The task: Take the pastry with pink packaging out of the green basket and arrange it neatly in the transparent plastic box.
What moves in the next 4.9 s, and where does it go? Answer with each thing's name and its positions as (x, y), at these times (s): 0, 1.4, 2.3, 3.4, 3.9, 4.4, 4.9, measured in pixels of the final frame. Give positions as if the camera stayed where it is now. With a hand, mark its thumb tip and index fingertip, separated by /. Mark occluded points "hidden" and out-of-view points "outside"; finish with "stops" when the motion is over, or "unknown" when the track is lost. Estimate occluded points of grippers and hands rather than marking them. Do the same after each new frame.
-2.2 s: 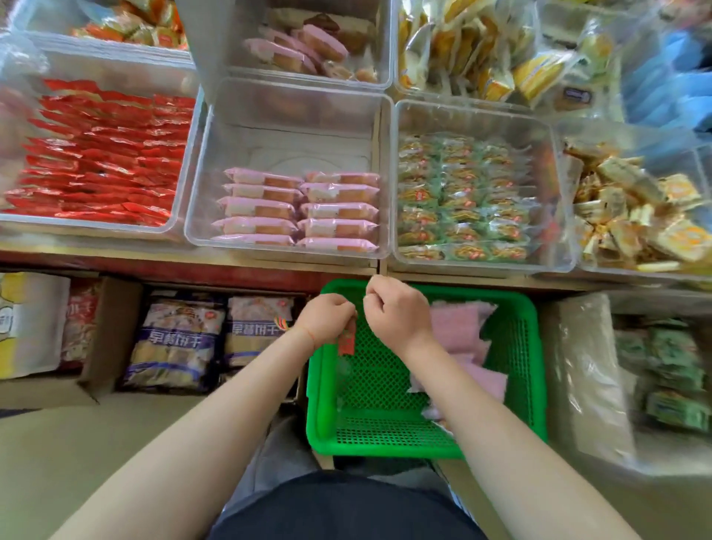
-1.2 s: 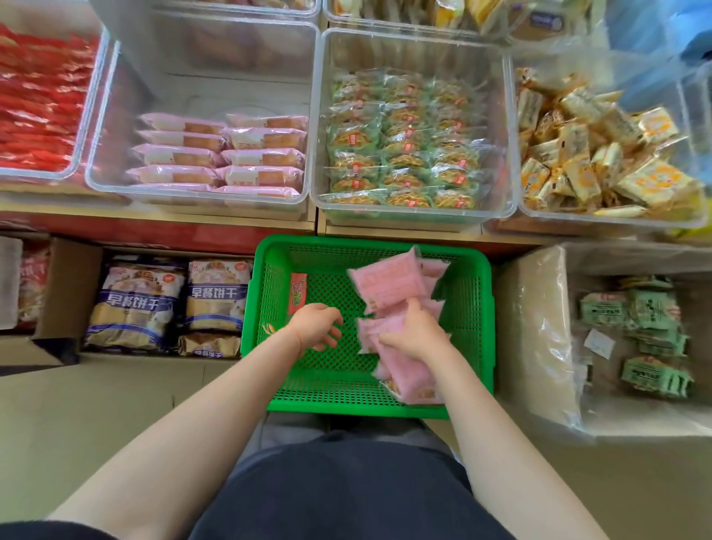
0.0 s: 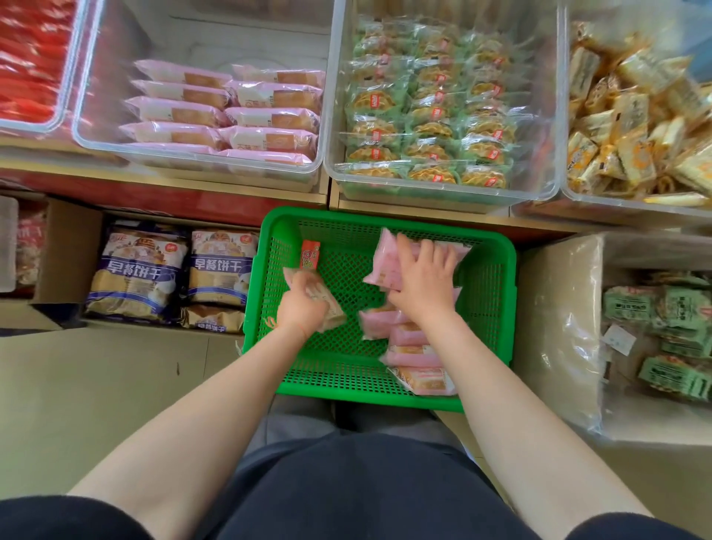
pink wrapped pastry: (315, 298) (63, 117) (180, 40) (207, 66) (158, 41) (182, 55) (182, 55)
pink wrapped pastry: (398, 263) (154, 84) outside (275, 66) (257, 50) (279, 59) (279, 59)
pink wrapped pastry: hidden hidden hidden hidden hidden (383, 306) (394, 324)
left hand: (319, 307)/(317, 280) (73, 42)/(148, 90) (184, 43)/(207, 34) (227, 73)/(220, 55) (196, 50)/(199, 46) (272, 258)/(270, 273) (332, 313)/(334, 323)
right hand: (392, 294)/(404, 236) (161, 93)/(208, 63) (226, 10)/(221, 5) (280, 56)/(279, 45) (248, 58)/(239, 35) (328, 258)/(326, 254) (400, 341)/(396, 295)

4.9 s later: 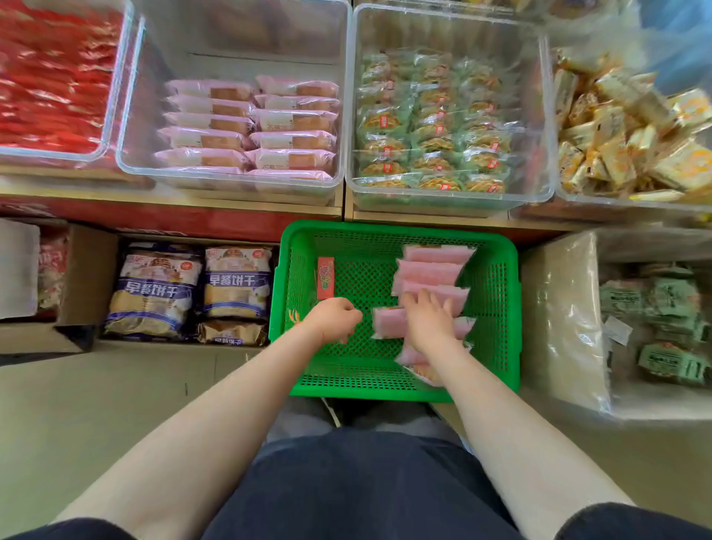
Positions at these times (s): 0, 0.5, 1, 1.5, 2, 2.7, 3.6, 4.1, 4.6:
pink wrapped pastry: (414, 353) (414, 353) (426, 325) (372, 346) (350, 302) (240, 195) (206, 58) stops
pink wrapped pastry: (412, 323) (420, 325) (410, 276) (414, 281) (378, 289) (321, 187) (264, 47) outside outside
left hand: (353, 316)/(354, 326) (356, 328)/(358, 331) (385, 323)/(372, 317) (406, 329)/(392, 277) (366, 279)/(364, 290) (262, 195)/(275, 195) (226, 72)/(237, 63) (232, 66)/(242, 71) (233, 66)/(242, 71)
right hand: (416, 340)/(408, 297) (418, 330)/(409, 313) (413, 295)/(420, 273) (406, 269)/(388, 281) (395, 252)/(368, 255) (338, 162)/(334, 176) (295, 47)/(313, 52) outside (292, 15)/outside

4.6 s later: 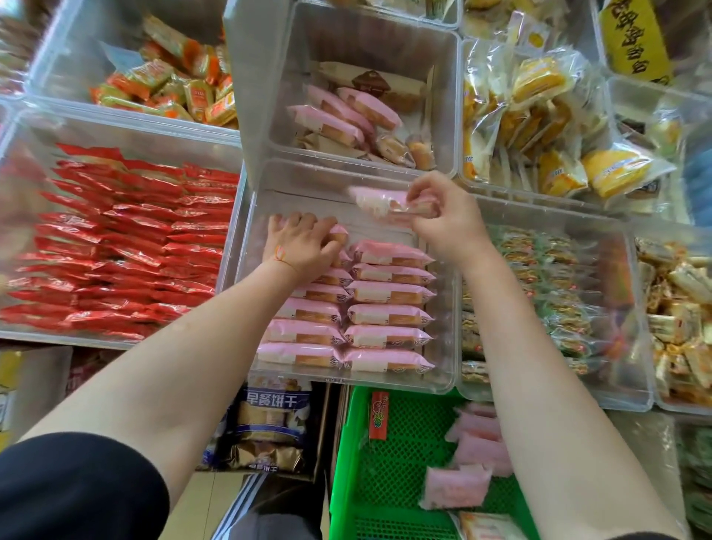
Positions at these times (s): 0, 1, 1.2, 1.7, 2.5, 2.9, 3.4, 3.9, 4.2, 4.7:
pink wrapped pastry: (392, 204) (373, 227) (375, 228) (376, 235) (394, 240) stops
pink wrapped pastry: (456, 487) (456, 487) (456, 487) (456, 487) (448, 480) (450, 474) (442, 480) (407, 475) (427, 477) (401, 533)
pink wrapped pastry: (483, 453) (483, 453) (483, 453) (483, 453) (483, 453) (483, 453) (477, 451) (471, 450) (454, 461) (436, 494)
left hand: (334, 239)/(333, 229) (332, 240)/(331, 227) (331, 240)/(331, 225) (336, 249)/(334, 237) (402, 468)/(399, 477) (475, 510)/(437, 441) (466, 500)/(456, 481) (430, 479)/(421, 470) (450, 463)/(453, 465) (452, 526)/(441, 494)
right hand: (416, 219)/(406, 203) (400, 244)/(381, 215) (406, 246)/(377, 200) (402, 251)/(380, 225) (435, 507)/(437, 478) (468, 460)/(475, 469) (511, 485)/(498, 447) (488, 473)/(491, 463) (470, 475)/(486, 414) (449, 518)/(449, 431)

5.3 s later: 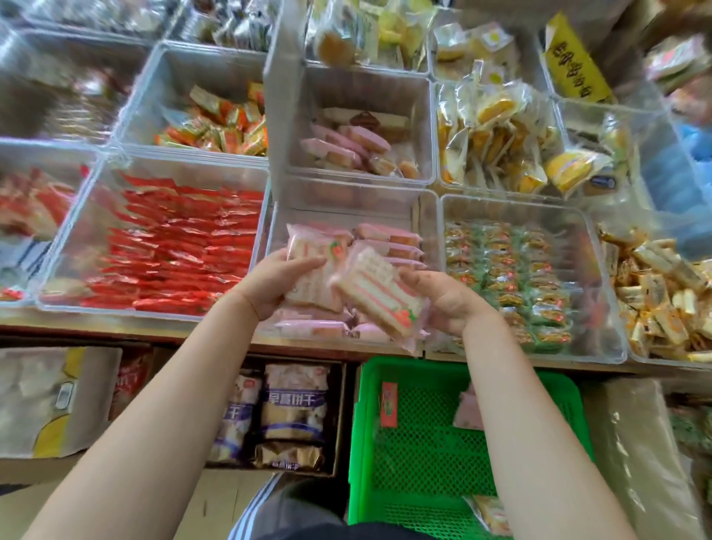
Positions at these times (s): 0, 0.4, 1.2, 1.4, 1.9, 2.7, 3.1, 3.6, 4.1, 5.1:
pink wrapped pastry: (315, 267) (337, 199) (329, 222) (326, 220) stops
pink wrapped pastry: (380, 295) (398, 235) (393, 221) (392, 222) (387, 218) (391, 223) stops
pink wrapped pastry: hidden hidden hidden hidden hidden hidden (477, 408) (472, 414) (469, 422) (444, 422)
left hand: (325, 266)/(325, 263) (333, 204)/(342, 192) (340, 222)/(331, 220) (334, 228)/(331, 217) (347, 239)/(339, 212) (405, 347)/(395, 371) (437, 420)/(438, 429) (454, 439)/(453, 443) (450, 454)/(445, 456) (499, 433)/(460, 432)
right hand: (390, 279)/(380, 285) (390, 243)/(381, 236) (379, 219)/(379, 214) (386, 230)/(378, 213) (359, 230)/(367, 210) (419, 317)/(412, 330) (494, 414)/(493, 401) (513, 427)/(505, 396) (500, 452)/(506, 407) (467, 449)/(474, 438)

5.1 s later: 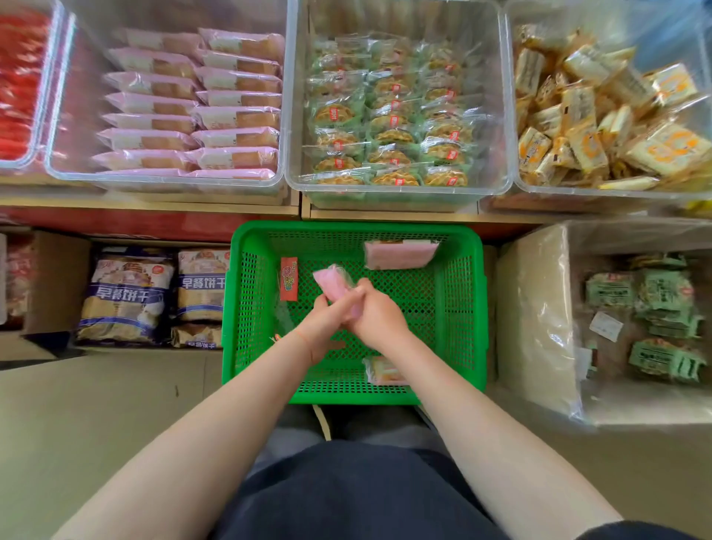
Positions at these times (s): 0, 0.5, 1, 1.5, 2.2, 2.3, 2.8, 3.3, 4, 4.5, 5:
pink wrapped pastry: (338, 289) (331, 314) (314, 308) (299, 322) (309, 334) (313, 337) (307, 340) (286, 326) (272, 281) outside outside
pink wrapped pastry: (400, 255) (393, 255) (378, 261) (308, 292) (318, 327) (321, 331) (314, 333) (296, 316) (291, 267) (43, 191) (37, 159)
pink wrapped pastry: (385, 372) (385, 372) (385, 372) (385, 372) (398, 373) (398, 372) (384, 380) (373, 304) (297, 256) outside outside
left hand: (367, 285)/(348, 295) (333, 306)/(343, 305) (319, 299)/(322, 294) (290, 262)/(327, 269) (323, 322)/(325, 322) (323, 326)/(326, 327) (316, 326)/(323, 329) (296, 310)/(305, 309) (268, 232)/(303, 245) outside/(42, 178) outside/(43, 123)
right hand: (336, 305)/(353, 297) (415, 276)/(416, 247) (380, 271)/(394, 269) (315, 285)/(347, 261) (361, 371)/(386, 341) (359, 359)/(389, 339) (347, 361)/(384, 367) (354, 298)/(372, 309) (299, 222)/(288, 225) (89, 79)/(136, 127) (6, 118)/(48, 121)

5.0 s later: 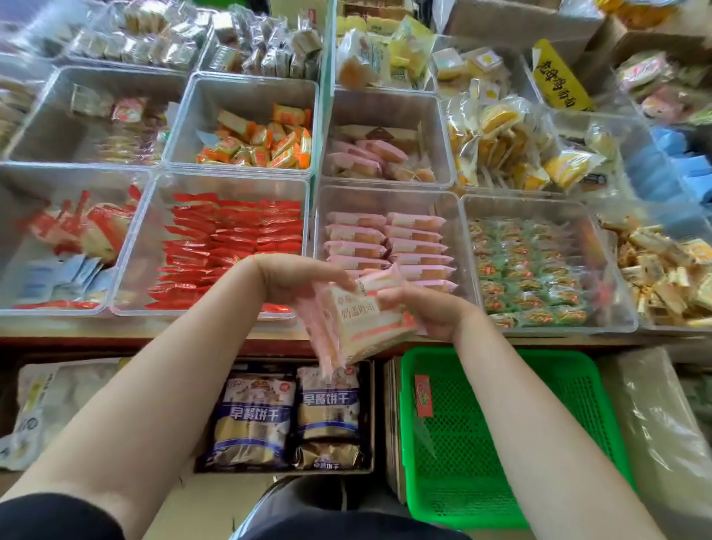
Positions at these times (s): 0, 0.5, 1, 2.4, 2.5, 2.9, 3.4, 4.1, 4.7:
pink wrapped pastry: (339, 325) (380, 216) (382, 211) (354, 188) (355, 188) (356, 177) stops
pink wrapped pastry: (354, 321) (390, 229) (382, 246) (372, 280) (372, 280) (372, 280) (369, 248) (357, 215) (357, 215)
pink wrapped pastry: (370, 315) (395, 226) (385, 257) (386, 292) (386, 292) (386, 292) (386, 292) (385, 289) (355, 249)
left hand: (356, 291)/(363, 297) (326, 244)/(309, 218) (320, 236)/(313, 211) stops
right hand: (373, 302)/(355, 293) (413, 222)/(397, 229) (397, 258)/(393, 230) (368, 197)/(375, 189) (367, 194)/(375, 196) (359, 243)/(368, 221) (383, 253)/(391, 232) (394, 274)/(416, 272) (382, 278)/(372, 239)

